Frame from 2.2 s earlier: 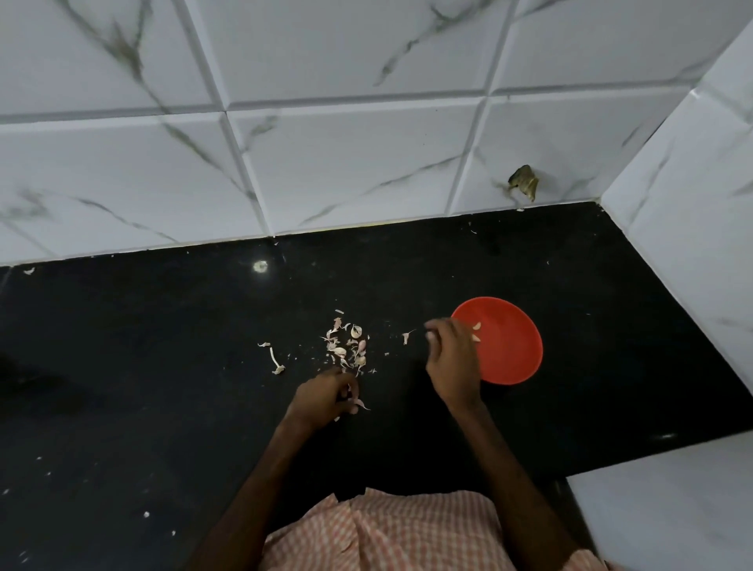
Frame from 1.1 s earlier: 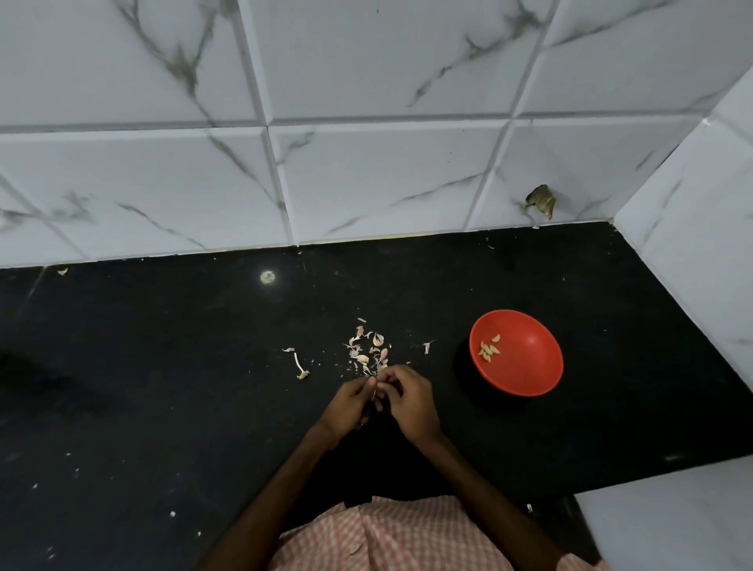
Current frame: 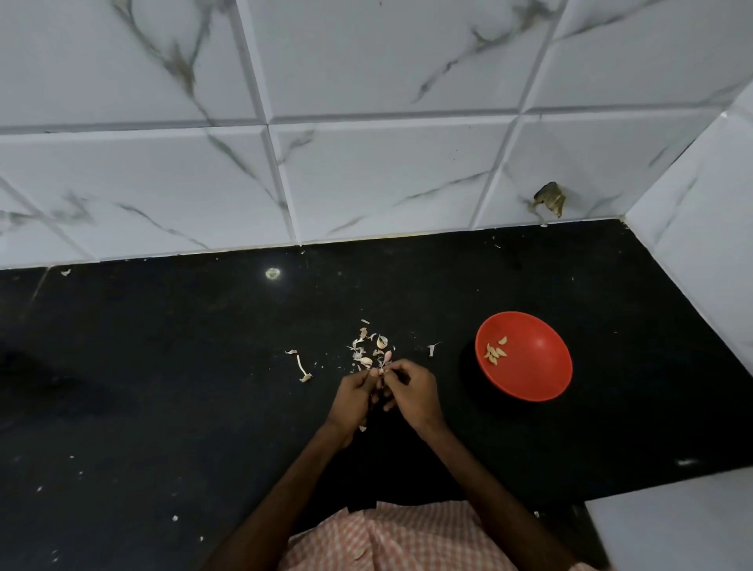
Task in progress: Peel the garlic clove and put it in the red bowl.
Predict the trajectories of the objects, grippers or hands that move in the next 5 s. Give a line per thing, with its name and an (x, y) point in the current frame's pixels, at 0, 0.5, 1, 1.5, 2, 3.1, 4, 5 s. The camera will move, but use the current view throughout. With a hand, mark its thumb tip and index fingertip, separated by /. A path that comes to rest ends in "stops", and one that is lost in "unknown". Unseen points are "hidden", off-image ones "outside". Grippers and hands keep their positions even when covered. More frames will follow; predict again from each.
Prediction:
small garlic clove: (380, 372) (379, 369) (375, 368) (376, 371) (384, 368) (386, 352) (375, 357) (373, 355)
left hand: (374, 370)/(381, 391) (376, 365)/(376, 388) (370, 375)/(369, 383) (377, 370)/(368, 387) (384, 369)/(383, 391) (384, 352)/(387, 373) (372, 356)/(368, 371) (368, 354)/(364, 371)
right hand: (387, 372)/(382, 372) (384, 368)/(382, 371) (380, 376)/(379, 379) (384, 368)/(379, 368) (386, 359)/(386, 382) (392, 344)/(384, 371) (380, 357)/(377, 356) (379, 355)/(376, 354)

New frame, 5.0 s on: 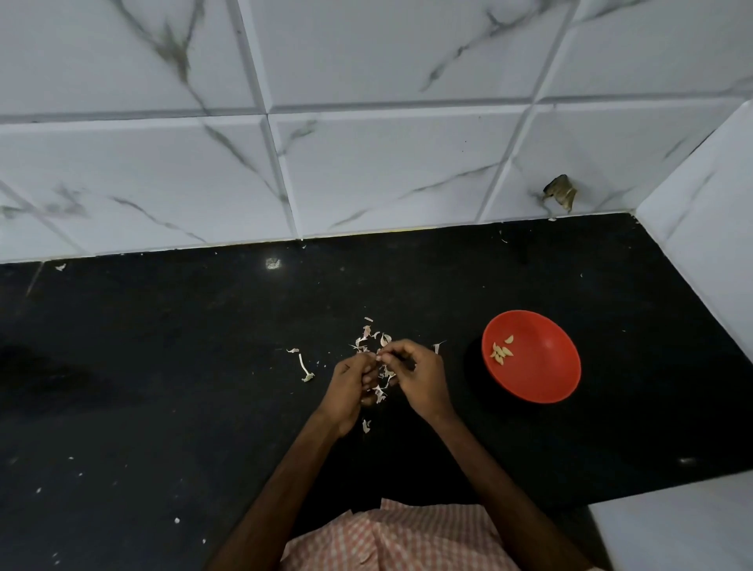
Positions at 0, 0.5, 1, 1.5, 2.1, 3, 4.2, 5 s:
left hand: (373, 355)/(369, 375) (380, 362)/(383, 378) (372, 359)/(369, 377) (373, 359)/(376, 374) (372, 364)/(378, 384) (375, 361)/(374, 362) (376, 352)/(386, 365) (370, 359)/(370, 371)

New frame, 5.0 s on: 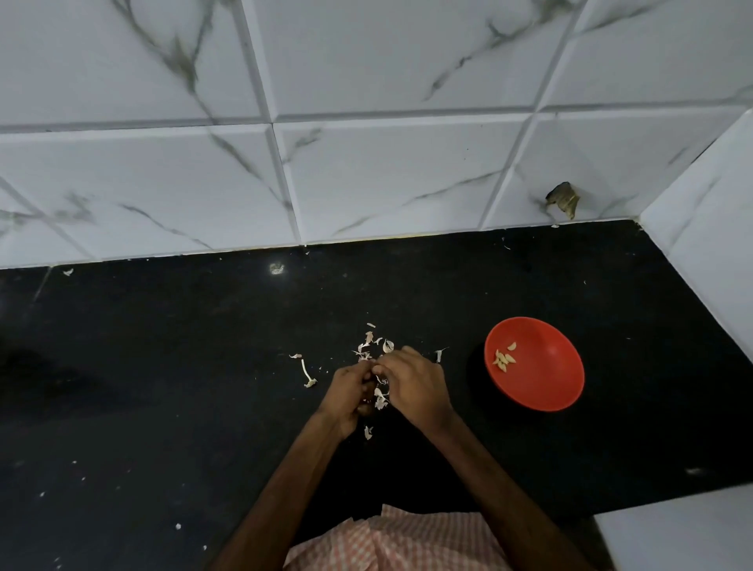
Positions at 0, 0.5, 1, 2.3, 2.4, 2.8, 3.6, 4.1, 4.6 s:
small garlic clove: (373, 365) (408, 394) (443, 422) (392, 414) (391, 415) (388, 404) (386, 381) stops
left hand: (373, 365)/(372, 377) (376, 363)/(379, 381) (378, 369)/(386, 389) (383, 398)/(386, 402) (380, 398)/(382, 401) (385, 400)/(385, 407) (382, 383)/(380, 384) (381, 384)/(381, 374) (386, 388)/(380, 377)
right hand: (381, 364)/(377, 368) (416, 376)/(415, 368) (409, 355)/(409, 349) (400, 422)/(399, 407) (396, 426)/(397, 407) (392, 403)/(395, 401) (388, 384)/(391, 384) (397, 380)/(398, 375) (391, 380)/(390, 376)

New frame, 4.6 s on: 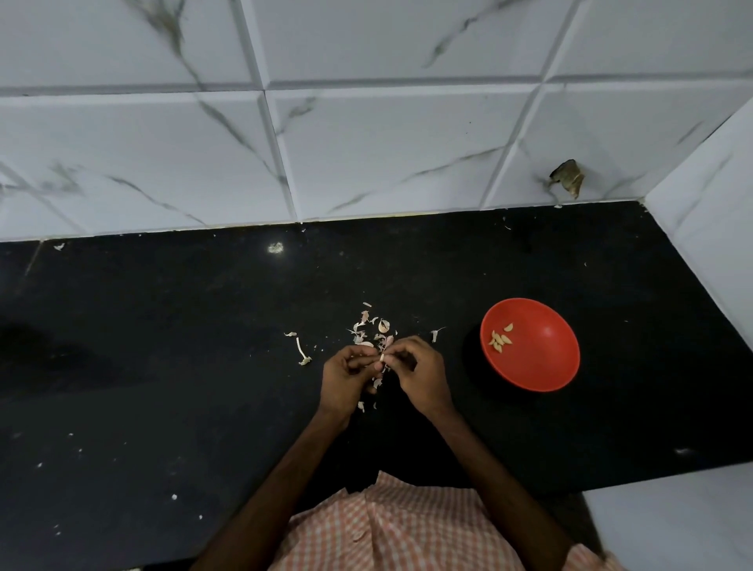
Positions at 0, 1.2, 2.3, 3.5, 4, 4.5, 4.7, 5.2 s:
small garlic clove: (382, 358) (383, 357) (437, 328) hidden hidden hidden hidden hidden
left hand: (380, 367)/(375, 356) (382, 364)/(381, 354) (428, 332)/(424, 316) (363, 350)/(359, 350) (353, 339)/(350, 350) (358, 345)/(353, 351) (354, 348)/(349, 340) (359, 307)/(366, 322)
right hand: (386, 359)/(384, 355) (395, 356)/(390, 354) (438, 335)/(436, 325) (387, 375)/(376, 368) (398, 344)/(391, 324) (382, 346)/(369, 328) (381, 346)/(368, 328) (366, 303)/(364, 299)

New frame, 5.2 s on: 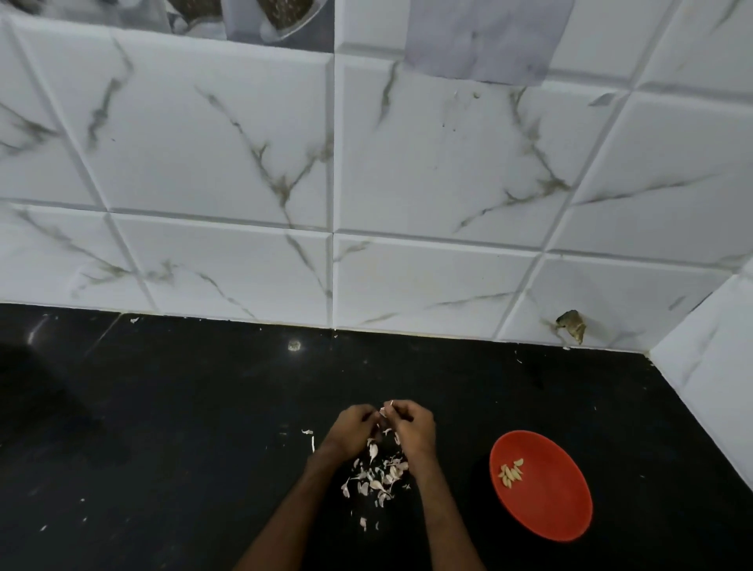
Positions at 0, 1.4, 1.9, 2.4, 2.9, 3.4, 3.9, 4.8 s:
pinkish garlic clove: (384, 409) (395, 374) (396, 351) (403, 309) (409, 299) (414, 296) (403, 291) (419, 293)
left hand: (377, 413)/(381, 429) (391, 377)/(395, 391) (393, 356)/(395, 349) (394, 308)/(400, 304) (405, 302)/(406, 303) (414, 295)/(410, 299) (398, 281)/(418, 286) (420, 297)/(426, 288)
right hand: (384, 410)/(382, 407) (398, 381)/(397, 373) (399, 356)/(399, 352) (411, 306)/(408, 306) (419, 302)/(413, 302) (417, 297)/(415, 301) (410, 296)/(401, 306) (427, 294)/(426, 286)

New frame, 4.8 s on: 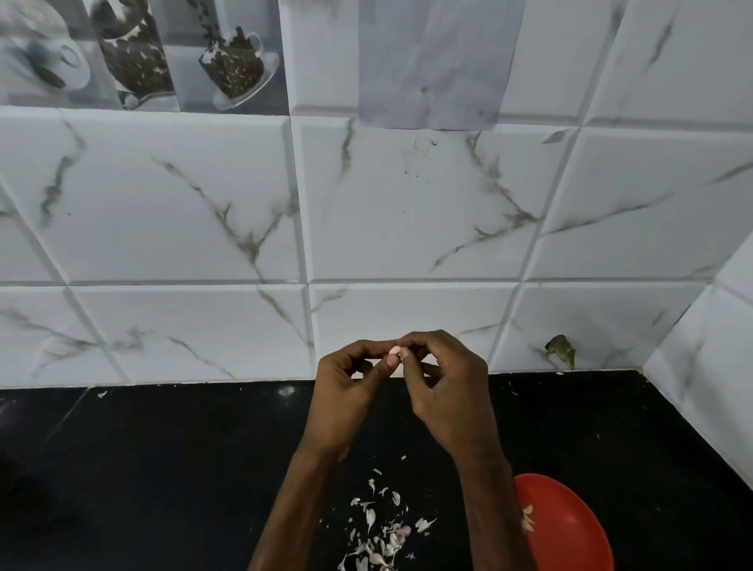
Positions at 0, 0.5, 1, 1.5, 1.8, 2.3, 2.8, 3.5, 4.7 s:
pinkish garlic clove: (395, 352) (396, 357) (386, 369) (389, 367) (388, 363) (386, 366) (391, 357) (389, 350) (402, 337)
left hand: (397, 356)/(402, 345) (392, 354)/(406, 352) (385, 368)/(393, 370) (385, 366)/(390, 367) (382, 357)/(385, 368) (383, 362)/(382, 376) (387, 357)/(390, 374) (382, 348)/(384, 368) (387, 345)/(396, 363)
right hand: (404, 351)/(402, 343) (405, 358)/(402, 351) (393, 371)/(393, 367) (399, 362)/(396, 361) (405, 355)/(399, 356) (390, 360)/(389, 355) (395, 344)/(389, 352) (397, 345)/(395, 340) (411, 336)/(386, 330)

